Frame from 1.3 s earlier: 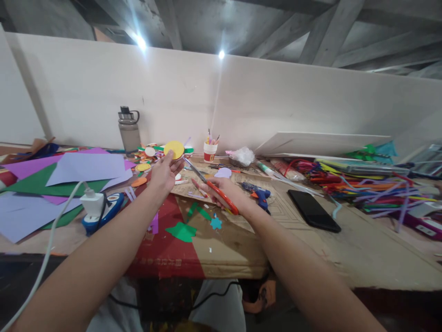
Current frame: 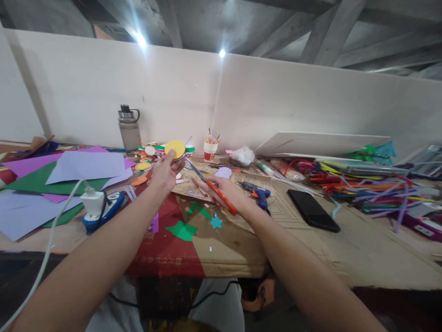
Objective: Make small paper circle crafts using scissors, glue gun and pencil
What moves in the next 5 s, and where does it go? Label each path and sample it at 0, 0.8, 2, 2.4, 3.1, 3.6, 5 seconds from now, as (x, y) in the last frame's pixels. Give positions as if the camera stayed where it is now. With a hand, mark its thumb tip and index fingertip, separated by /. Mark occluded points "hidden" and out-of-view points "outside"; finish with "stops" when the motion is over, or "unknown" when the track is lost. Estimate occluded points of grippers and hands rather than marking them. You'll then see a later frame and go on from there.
yellow paper circle craft: (175, 148) (176, 149) (176, 149) (176, 149) (176, 149) (174, 149) (204, 159)
red and yellow scissors: (208, 183) (208, 183) (208, 183) (207, 183) (206, 182) (207, 181) (240, 158)
left hand: (174, 150)/(175, 151) (175, 149)/(176, 150) (175, 149)/(176, 151) (174, 150)/(176, 150) (175, 150)/(177, 151) (173, 149)/(175, 151) (206, 168)/(203, 163)
right hand: (196, 188)/(208, 194) (196, 185)/(206, 195) (196, 187)/(203, 193) (196, 186)/(204, 193) (195, 186)/(204, 194) (197, 185)/(204, 192) (217, 163)/(229, 156)

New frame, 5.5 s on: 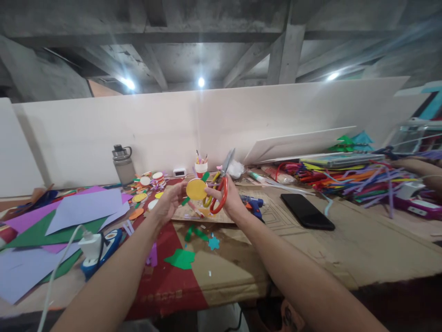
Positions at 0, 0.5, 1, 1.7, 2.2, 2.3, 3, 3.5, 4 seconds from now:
yellow paper circle craft: (196, 189) (181, 190) (177, 188) (178, 189) (179, 189) (178, 190) (176, 207) (178, 213) (179, 214)
red and yellow scissors: (222, 177) (215, 182) (206, 190) (203, 192) (203, 192) (204, 192) (208, 196) (206, 202) (205, 204)
left hand: (184, 185)/(189, 184) (183, 185)/(184, 184) (180, 183)/(179, 181) (183, 185)/(181, 184) (183, 185)/(183, 182) (183, 185)/(184, 182) (181, 205)/(184, 205) (183, 210)/(185, 210) (183, 212)/(185, 210)
right hand: (207, 189)/(214, 176) (200, 193)/(206, 182) (197, 198)/(205, 203) (193, 199)/(205, 205) (193, 200)/(204, 205) (194, 198)/(205, 203) (205, 202)/(217, 209) (204, 211)/(215, 216) (202, 211)/(214, 216)

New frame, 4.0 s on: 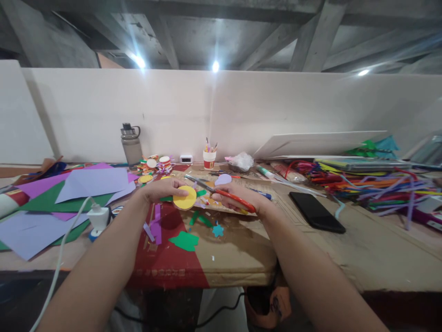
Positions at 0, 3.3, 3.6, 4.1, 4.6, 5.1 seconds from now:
yellow paper circle craft: (184, 197) (188, 184) (185, 190) (183, 194) (185, 182) (183, 180)
left hand: (189, 196)/(191, 195) (190, 183)/(186, 182) (189, 189)/(183, 188) (184, 192)/(177, 192) (184, 180)/(177, 179) (182, 176)/(176, 177)
right hand: (210, 197)/(221, 203) (211, 194)/(217, 197) (219, 201)/(222, 197) (214, 198)/(219, 195) (206, 198)/(204, 200) (199, 209)/(200, 212)

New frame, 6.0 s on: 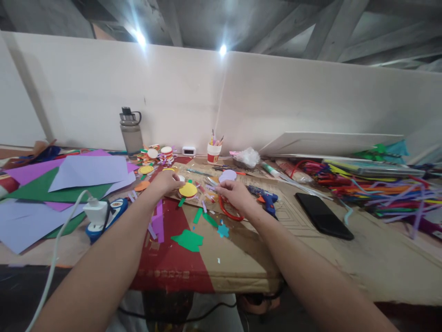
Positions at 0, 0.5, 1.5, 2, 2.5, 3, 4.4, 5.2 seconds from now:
small lavender paper strip: (211, 187) (211, 183) (211, 181) (192, 167) (171, 149) (185, 159) (209, 184) (212, 183)
left hand: (184, 184)/(178, 183) (212, 184)/(209, 187) (211, 181)/(205, 184) (195, 160)/(188, 164) (166, 138)/(164, 150) (187, 154)/(182, 157) (211, 178)/(206, 181) (205, 166)/(207, 176)
right hand: (216, 189)/(218, 193) (214, 186)/(214, 185) (215, 182)/(216, 185) (200, 214)/(205, 209) (208, 210)/(206, 210) (210, 206)/(209, 210) (212, 187)/(214, 191) (213, 184)/(216, 189)

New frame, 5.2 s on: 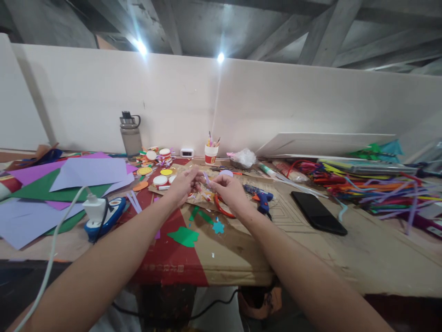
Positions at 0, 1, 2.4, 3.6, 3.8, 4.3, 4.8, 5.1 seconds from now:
small lavender paper strip: (207, 181) (207, 177) (209, 180) (206, 175) (206, 177) (199, 173) (188, 166) (188, 166)
left hand: (200, 165)/(203, 175) (204, 169)/(207, 179) (212, 180)/(208, 184) (211, 180)/(208, 183) (212, 180)/(209, 184) (207, 174)/(203, 178) (196, 168)/(193, 171) (196, 168)/(192, 170)
right hand: (207, 182)/(211, 187) (208, 182)/(212, 187) (207, 184)/(211, 183) (209, 181)/(212, 181) (210, 181)/(211, 182) (223, 181)/(223, 179) (221, 198)/(224, 193) (221, 201)/(223, 192)

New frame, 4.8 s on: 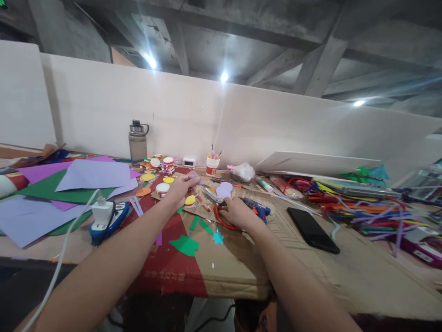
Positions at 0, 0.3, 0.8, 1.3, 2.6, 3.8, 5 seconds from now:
red and yellow scissors: (217, 202) (218, 202) (223, 182) (230, 181) (225, 184) (224, 184) (228, 183)
small lavender paper strip: (194, 175) (194, 175) (198, 178) (208, 187) (210, 189) (208, 189) (203, 183)
left hand: (202, 178)/(198, 181) (202, 178)/(197, 180) (206, 181)/(201, 183) (214, 188)/(209, 190) (215, 193)/(211, 194) (215, 193)/(211, 197) (211, 187)/(206, 187)
right hand: (222, 209)/(224, 204) (222, 212)/(224, 203) (220, 193)/(220, 182) (216, 189)/(219, 180) (214, 193)/(216, 184) (213, 195)/(216, 184) (216, 189)/(217, 181)

